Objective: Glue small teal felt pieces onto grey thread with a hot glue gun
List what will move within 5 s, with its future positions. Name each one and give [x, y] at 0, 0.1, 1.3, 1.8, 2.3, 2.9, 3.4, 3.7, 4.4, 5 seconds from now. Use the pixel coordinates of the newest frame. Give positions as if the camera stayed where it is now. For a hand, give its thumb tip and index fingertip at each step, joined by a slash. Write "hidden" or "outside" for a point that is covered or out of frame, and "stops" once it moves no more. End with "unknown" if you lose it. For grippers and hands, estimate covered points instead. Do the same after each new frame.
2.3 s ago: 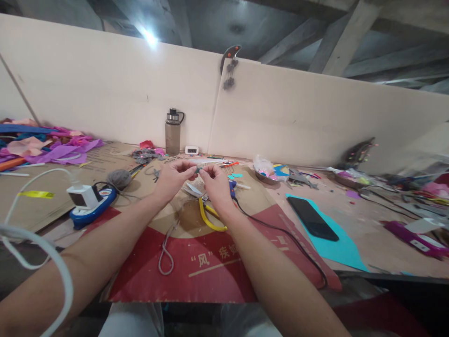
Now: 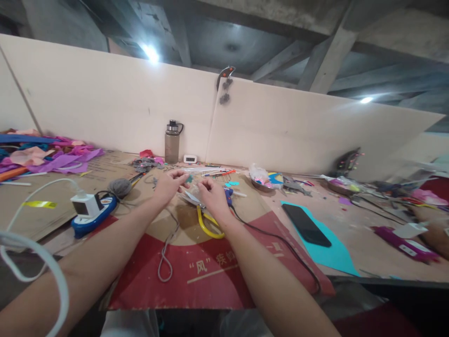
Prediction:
small teal felt piece wrapped with grey thread: [189, 179] [184, 174] [177, 170] [178, 175] stops
blue hot glue gun: [229, 194] [229, 194] hidden [210, 172] [206, 174] [206, 174] [206, 174] [206, 173] [205, 174] [217, 172]
grey thread strand: [166, 251] [165, 250] [179, 229] [180, 233] [182, 233] stops
left hand: [189, 175]/[188, 176] [184, 171]/[183, 173] [175, 165]/[174, 169] [178, 169]/[178, 173] stops

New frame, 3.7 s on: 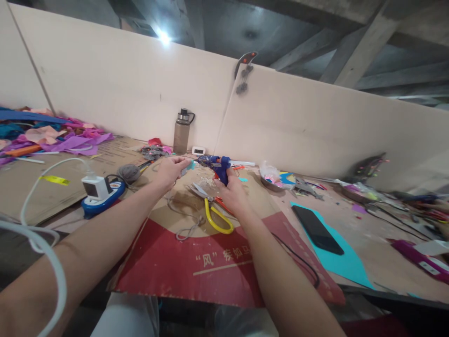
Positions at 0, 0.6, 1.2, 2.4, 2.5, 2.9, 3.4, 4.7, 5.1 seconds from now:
small teal felt piece wrapped with grey thread: [192, 166] [191, 165] [191, 164] [204, 172] [205, 172] [206, 174] [208, 175] [206, 174] [196, 163]
blue hot glue gun: [219, 165] [218, 165] [230, 165] [241, 187] stops
left hand: [192, 160]/[191, 164] [192, 159]/[190, 165] [192, 158]/[190, 163] [207, 168]/[204, 171] [208, 169]/[205, 172] [209, 172]/[206, 174] [210, 172]/[211, 172] [206, 173]/[204, 174] [196, 159]/[194, 160]
right hand: [217, 179]/[215, 170] [216, 179]/[215, 167] [223, 176]/[224, 171] [211, 170]/[210, 172] [211, 170]/[209, 173] [210, 171]/[208, 174] [212, 173]/[211, 175] [209, 176]/[209, 180] [204, 180]/[199, 180]

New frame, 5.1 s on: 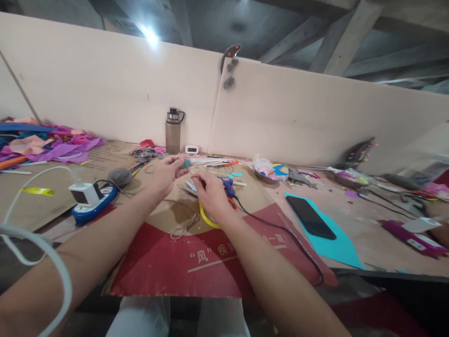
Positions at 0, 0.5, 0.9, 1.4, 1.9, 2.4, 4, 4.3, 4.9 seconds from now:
small teal felt piece wrapped with grey thread: [187, 163] [175, 156] [178, 158] [178, 159] [183, 161] [183, 162] [183, 163] [193, 171] [196, 168]
blue hot glue gun: [228, 185] [224, 174] [221, 166] [218, 157] [210, 160] [209, 161] [222, 180] [232, 184] [232, 184]
left hand: [186, 159]/[184, 160] [172, 152]/[173, 152] [176, 154]/[175, 155] [177, 155]/[176, 158] [181, 156]/[180, 161] [183, 157]/[182, 161] [186, 163]/[188, 162] [191, 167]/[194, 166] [196, 165]/[195, 166]
right hand: [195, 179]/[190, 180] [210, 175]/[208, 180] unknown

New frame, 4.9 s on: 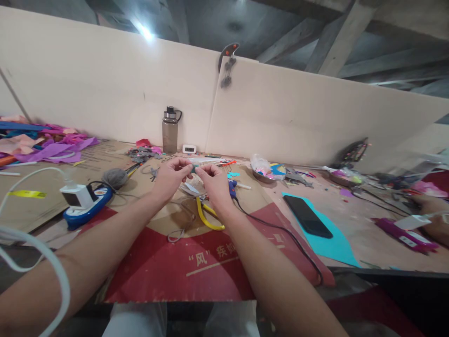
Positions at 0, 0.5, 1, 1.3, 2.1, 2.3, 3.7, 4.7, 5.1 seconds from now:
small teal felt piece wrapped with grey thread: [194, 168] [195, 171] [199, 175] [199, 178] [198, 175] [199, 177] [199, 175] [194, 175] [171, 160]
left hand: [194, 165]/[193, 166] [195, 168]/[193, 169] [199, 172]/[200, 172] [199, 173]/[200, 174] [197, 174]/[200, 175] [200, 181]/[200, 177] [199, 173]/[201, 174] [196, 171]/[196, 174] [172, 156]/[170, 159]

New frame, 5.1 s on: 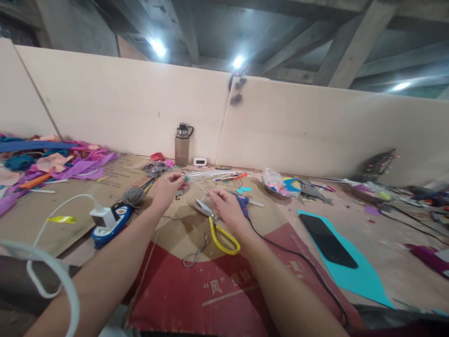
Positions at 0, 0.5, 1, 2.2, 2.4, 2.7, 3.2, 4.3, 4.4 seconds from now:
small teal felt piece wrapped with grey thread: [186, 179] [172, 173] [188, 180] [194, 182] stops
blue hot glue gun: [241, 202] [241, 202] [238, 197] [218, 187] stops
grey thread strand: [198, 250] [182, 233] [192, 243] stops
left hand: [187, 176]/[185, 178] [171, 170]/[170, 171] [189, 177]/[187, 178] [192, 179]/[191, 182] stops
right hand: [210, 193]/[207, 197] [199, 245]/[192, 242] [237, 207]/[243, 208] [214, 199]/[214, 191] [213, 199]/[213, 192] [212, 199]/[212, 192] [213, 200]/[211, 195] [214, 200]/[214, 190] [214, 200]/[213, 194]

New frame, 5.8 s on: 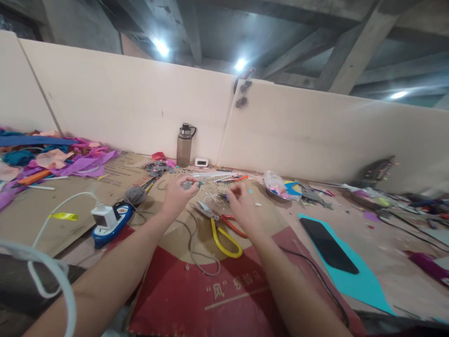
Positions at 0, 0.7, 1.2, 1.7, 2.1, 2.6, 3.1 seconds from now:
small teal felt piece wrapped with grey thread: [187, 184] [201, 188] [203, 191] [203, 192] [205, 192] [204, 194] [204, 196]
blue hot glue gun: [227, 197] [242, 204] stops
left hand: [196, 184]/[197, 184] [202, 186]/[200, 187] [204, 188]/[203, 190] [204, 190]/[203, 192] [206, 191]/[205, 191] [206, 194]/[206, 194] [202, 195]/[204, 197]
right hand: [229, 191]/[230, 192] [206, 186]/[205, 188] [206, 186]/[204, 188] [207, 187]/[204, 189] [208, 188]/[207, 191] [208, 192]/[206, 193] [206, 193]/[205, 193]

